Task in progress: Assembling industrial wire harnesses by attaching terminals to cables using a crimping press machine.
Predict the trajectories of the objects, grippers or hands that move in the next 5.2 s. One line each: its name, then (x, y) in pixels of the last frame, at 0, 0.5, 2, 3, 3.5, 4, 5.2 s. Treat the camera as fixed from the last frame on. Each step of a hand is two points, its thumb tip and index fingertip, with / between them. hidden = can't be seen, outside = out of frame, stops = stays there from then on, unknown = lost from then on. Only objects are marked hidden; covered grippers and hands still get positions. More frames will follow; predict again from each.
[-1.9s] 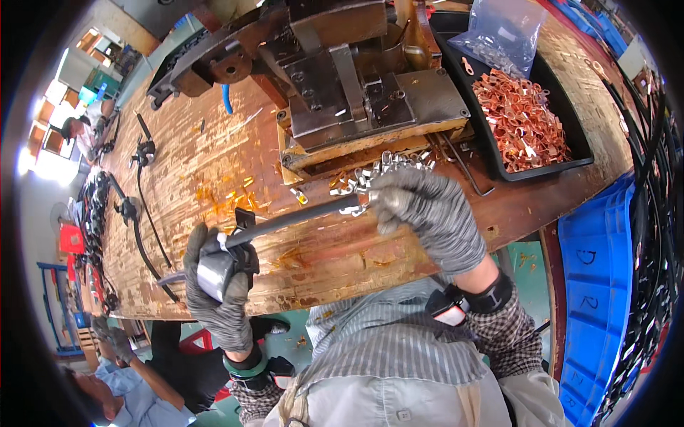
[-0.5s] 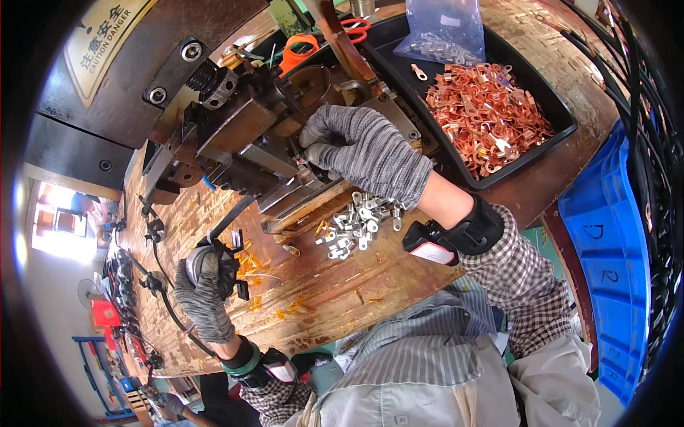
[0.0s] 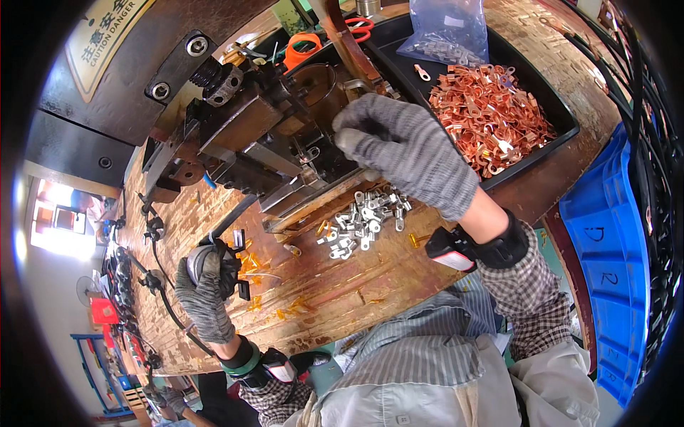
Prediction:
black cable harness with round connector: (217, 267) (200, 276) (655, 189) hidden hidden hidden hidden
black cable harness with round connector: (154, 226) (154, 226) hidden hidden (213, 241) (210, 264) (191, 295)
silver ring terminal: (311, 154) (324, 176) hidden hidden hidden hidden hidden
left hand: (211, 256)/(208, 250) (214, 273)/(206, 264) (312, 357)/(303, 348) (452, 118)/(452, 94) (279, 281)/(272, 262) (370, 296)/(360, 267) (380, 267)/(376, 253)
right hand: (344, 140)/(347, 136) (426, 198)/(415, 191) (657, 152)/(658, 134) (535, 259)/(543, 223) (348, 339)/(328, 289) (403, 308)/(392, 279) (504, 110)/(498, 96)

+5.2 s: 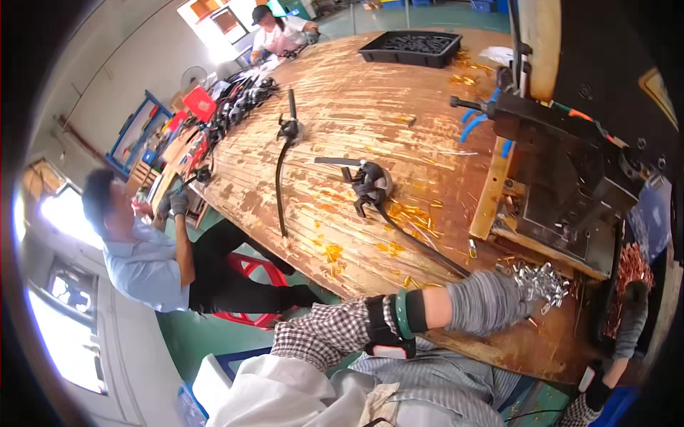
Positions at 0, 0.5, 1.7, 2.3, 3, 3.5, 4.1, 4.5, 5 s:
black cable harness with round connector: (371, 184) (391, 182) (365, 183) (382, 181) (396, 183) stops
copper ring terminal: hidden (586, 306) (544, 315) hidden hidden hidden hidden hidden hidden
left hand: (511, 315)/(515, 304) (512, 292)/(520, 279) (534, 314)/(554, 291) (490, 291)/(490, 286) (499, 304)/(495, 295) (503, 301)/(502, 298) (504, 299)/(501, 292) (501, 302)/(497, 287) (503, 305)/(498, 288)
right hand: (627, 297)/(632, 286) (590, 312)/(589, 295) (551, 318)/(551, 319) (545, 322)/(544, 316) (547, 327)/(545, 326) (550, 328)/(545, 328) unknown

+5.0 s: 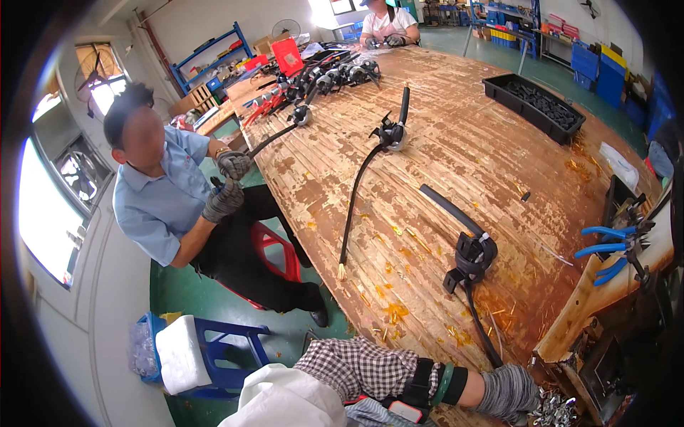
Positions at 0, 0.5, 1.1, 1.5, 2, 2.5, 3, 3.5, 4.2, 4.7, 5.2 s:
black cable harness with round connector: (474, 255) (473, 252) (472, 252) (473, 252) (472, 253) (470, 250) (480, 260) (562, 321) (573, 336) (573, 304) (573, 305)
copper ring terminal: hidden hidden hidden hidden hidden outside outside (589, 407) (606, 387) (612, 374) (614, 374)
left hand: (516, 421)/(519, 402) (517, 421)/(518, 402) (521, 409)/(522, 401) (530, 408)/(531, 397) (527, 410)/(532, 396) (527, 403)/(540, 390) (533, 396)/(539, 390) (570, 363)/(577, 354) (583, 339)/(586, 332) (578, 314)/(588, 309) (577, 315)/(588, 311)
right hand: outside outside outside outside outside outside outside (592, 416)/(594, 406) (616, 389)/(618, 378) (620, 372)/(622, 364) (622, 374)/(621, 364)

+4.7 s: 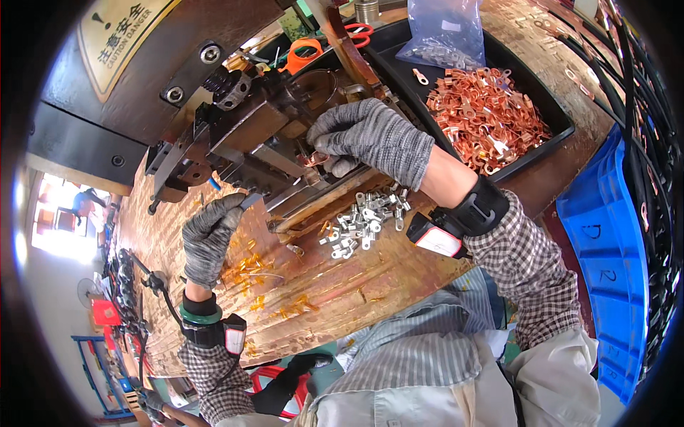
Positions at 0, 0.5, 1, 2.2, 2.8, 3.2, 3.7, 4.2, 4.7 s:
black cable harness with round connector: (219, 230) (218, 231) (220, 229) (225, 362) (286, 272) (287, 260) (299, 250) (300, 258) (296, 260)
right hand: (318, 145)/(314, 140) (320, 143)/(314, 142) (380, 104)/(375, 109) (267, 398)/(249, 371) (341, 299)/(348, 291) (359, 293)/(349, 287) (403, 266)/(399, 250) (395, 252)/(406, 252) (405, 226)/(390, 205)

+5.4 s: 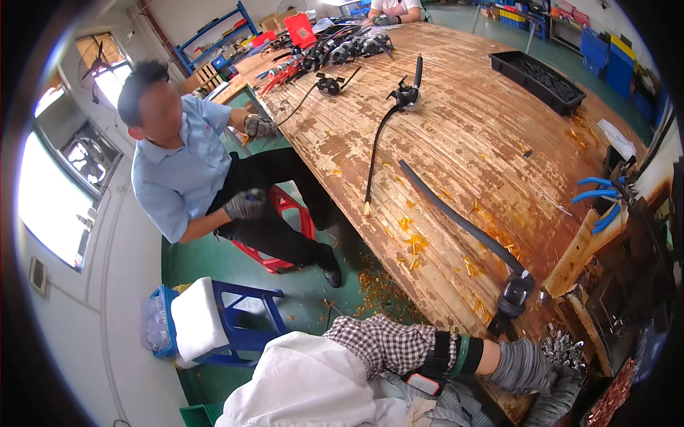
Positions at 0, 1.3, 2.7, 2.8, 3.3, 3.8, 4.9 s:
black cable harness with round connector: (515, 294) (526, 299) (518, 292) (518, 288) (518, 287) (599, 253) (578, 205)
silver ring terminal: hidden (540, 381) (530, 375) (533, 375) (531, 376) (601, 342) (616, 308)
left hand: (532, 388)/(535, 382) (534, 366)/(534, 364) (528, 374)/(539, 367) (526, 362)/(538, 356) (509, 302)/(511, 276) (579, 270)/(582, 223) (580, 228)/(581, 190)
right hand: (554, 372)/(566, 364) (537, 394)/(539, 391) (536, 387)/(526, 387) (537, 385)/(527, 388) (535, 385)/(528, 388) (608, 352)/(597, 356) (623, 312)/(612, 313)

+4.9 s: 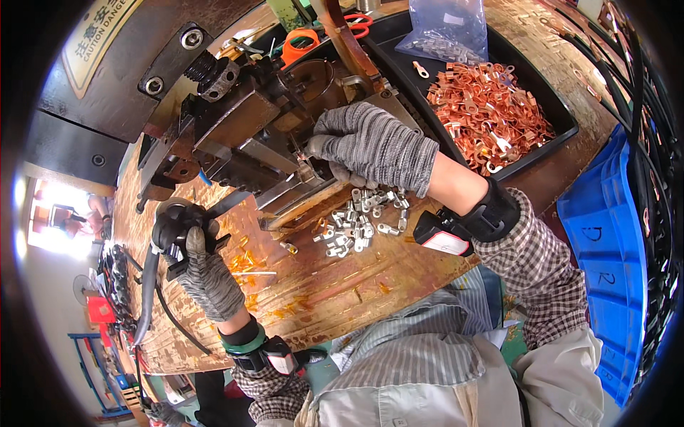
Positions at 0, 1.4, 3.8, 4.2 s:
black cable harness with round connector: (180, 230) (225, 325) hidden hidden
left hand: (196, 231)/(175, 214) (383, 233)/(322, 127) (177, 302)/(166, 302) (181, 297)/(184, 299)
right hand: (311, 145)/(318, 156) (277, 371)/(227, 295) unknown

